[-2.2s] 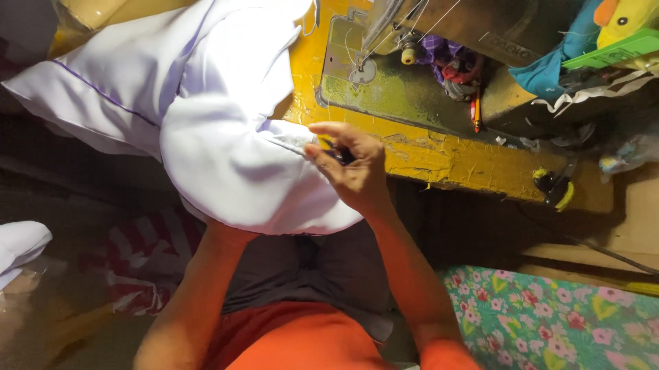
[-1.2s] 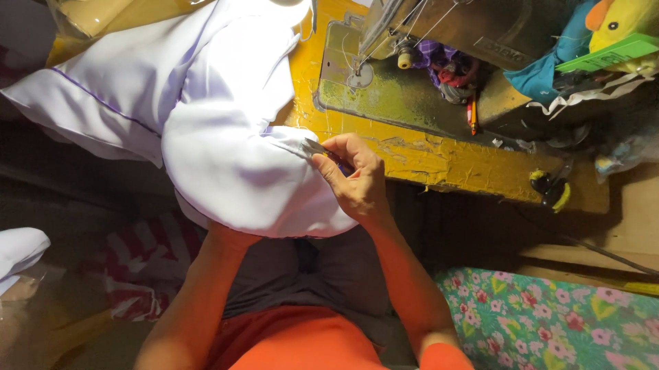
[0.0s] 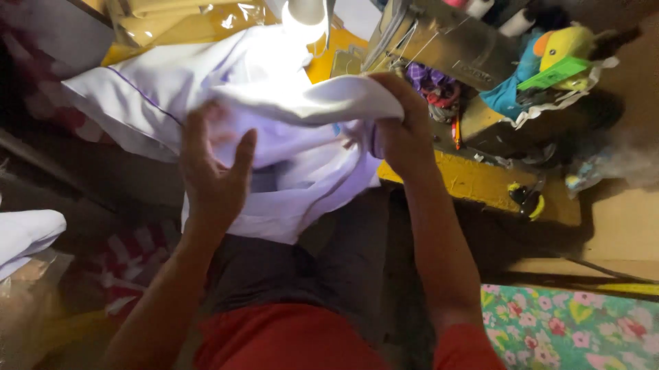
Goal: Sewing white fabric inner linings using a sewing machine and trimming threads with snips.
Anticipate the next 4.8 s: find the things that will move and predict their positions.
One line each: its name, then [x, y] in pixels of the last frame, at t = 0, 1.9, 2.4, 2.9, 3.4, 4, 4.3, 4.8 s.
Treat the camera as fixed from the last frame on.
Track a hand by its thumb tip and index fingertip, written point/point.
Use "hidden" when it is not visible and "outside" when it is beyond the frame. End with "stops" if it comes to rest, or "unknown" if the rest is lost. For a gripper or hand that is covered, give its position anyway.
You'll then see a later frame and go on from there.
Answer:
white garment with purple stitching: [263, 134] [251, 224] [198, 229] outside outside outside stops
red and white striped plastic bag: [136, 267] [136, 267] [136, 267] [136, 267] [136, 267] [149, 277] [155, 275] [154, 252]
white garment with purple stitching: hidden hidden hidden hidden hidden [122, 286] [122, 286] [156, 249]
left hand: [256, 130]/[231, 103] [251, 185]/[250, 187] [113, 167]/[136, 181] outside [96, 317]/[93, 304] [171, 309]/[148, 301] [146, 307]/[145, 307] [56, 270]/[63, 256]
right hand: [375, 111]/[352, 90] [406, 135]/[412, 127] [248, 273]/[257, 195] [20, 109]/outside outside [160, 277]/[166, 262] [178, 300]/[185, 283] [149, 272]/[141, 271]

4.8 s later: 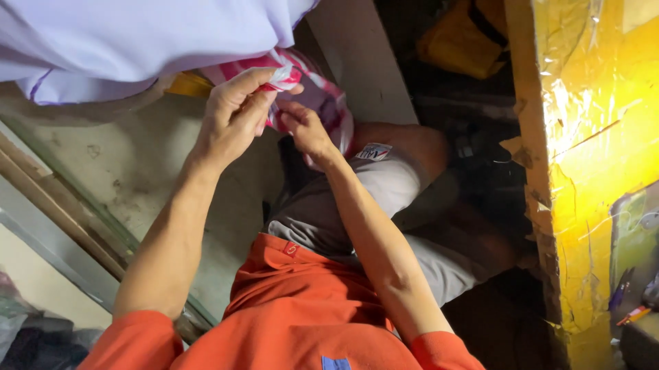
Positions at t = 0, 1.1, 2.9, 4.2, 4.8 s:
red and white striped plastic bag: [304, 103] [318, 129] [308, 166] stops
white garment with purple stitching: [309, 103] [325, 162] outside outside outside
left hand: [274, 91]/[292, 81] [288, 129]/[304, 100] outside [527, 314]/[517, 304] [635, 254]/[609, 235]
right hand: [283, 116]/[275, 103] [348, 149]/[357, 146] outside [546, 335]/[543, 313] outside

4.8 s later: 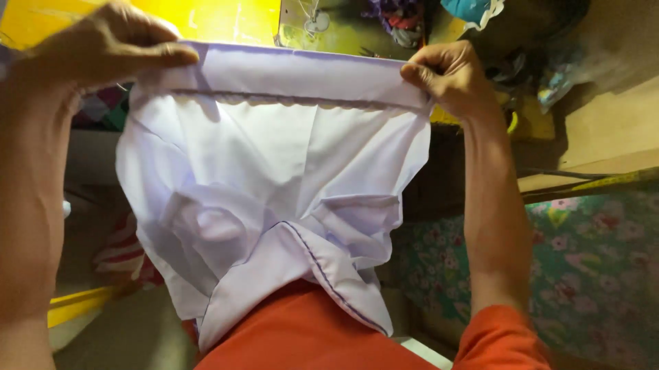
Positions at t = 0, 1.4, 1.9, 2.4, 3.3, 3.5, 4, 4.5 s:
white garment with purple stitching: [278, 180] [278, 208] [262, 189] [263, 199] [264, 230] [262, 219] [282, 190] [287, 187]
left hand: [190, 61]/[184, 70] [283, 129]/[300, 124] [262, 84]/[270, 87] [218, 176]/[213, 162] [224, 340]/[255, 296] [224, 283]/[235, 273] [245, 148]/[245, 149] [253, 152]/[250, 145]
right hand: [401, 68]/[407, 78] [324, 94]/[324, 100] [311, 141]/[311, 119] [321, 219]/[331, 204] [361, 295]/[344, 302] [386, 255]/[353, 242] [352, 156]/[345, 150] [353, 155]/[345, 152]

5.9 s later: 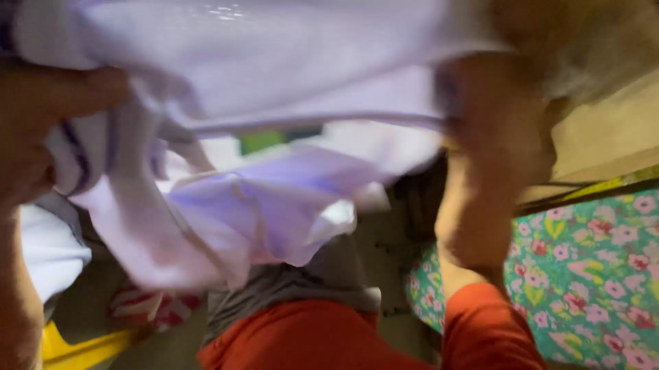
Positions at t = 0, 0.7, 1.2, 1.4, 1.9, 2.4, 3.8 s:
thread snips: hidden hidden [357, 88] [357, 79] [292, 150] [282, 147] [279, 148]
white garment with purple stitching: [263, 139] [290, 169] [287, 164] [286, 160] [281, 155] stops
left hand: [130, 81]/[133, 81] [254, 136]/[258, 125] [258, 153]/[260, 132] [261, 155]/[254, 129] [278, 166]/[264, 144] [279, 165]/[266, 148] [279, 162]/[265, 150]
right hand: [446, 74]/[457, 77] [324, 111]/[320, 92] [366, 92]/[365, 83] [368, 85]/[365, 84] [290, 165]/[291, 162] [281, 162]/[281, 159] [278, 162]/[280, 162]

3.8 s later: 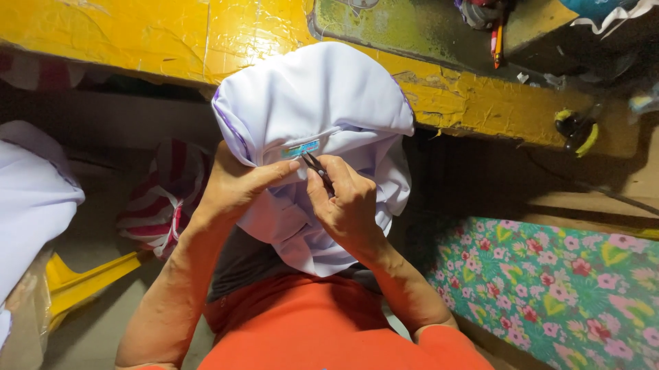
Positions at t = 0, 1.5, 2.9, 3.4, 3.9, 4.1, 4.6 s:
thread snips: [319, 172] [325, 171] [326, 171] [326, 172] [343, 167] [331, 163] [332, 170]
right hand: [310, 168]/[312, 167] [317, 169]/[320, 170] [319, 170]/[321, 172] [319, 171]/[321, 172] [324, 167]/[330, 164] [316, 159]/[319, 159] [317, 168]/[320, 165]

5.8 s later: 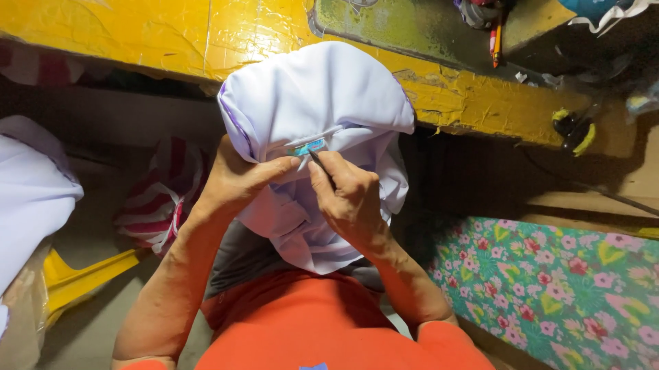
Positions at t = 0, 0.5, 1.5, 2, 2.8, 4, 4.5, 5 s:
thread snips: [321, 165] [323, 161] [353, 154] [330, 153] [456, 75] [456, 75] hidden hidden
white garment with purple stitching: [314, 147] [317, 148] [325, 150] [327, 151] [348, 217] [320, 110] [331, 70] [330, 67]
left hand: [308, 165]/[297, 147] [303, 165]/[292, 161] [321, 157]/[298, 159] [316, 157]/[292, 159] [321, 252]/[282, 248] [341, 20]/[347, 6] outside [252, 150]/[223, 119]
right hand: [312, 163]/[312, 166] [311, 158]/[314, 159] [338, 151]/[337, 149] [331, 150]/[337, 154] [380, 203]/[392, 86] [352, 59]/[357, 32] [378, 2]/outside [371, 14]/outside

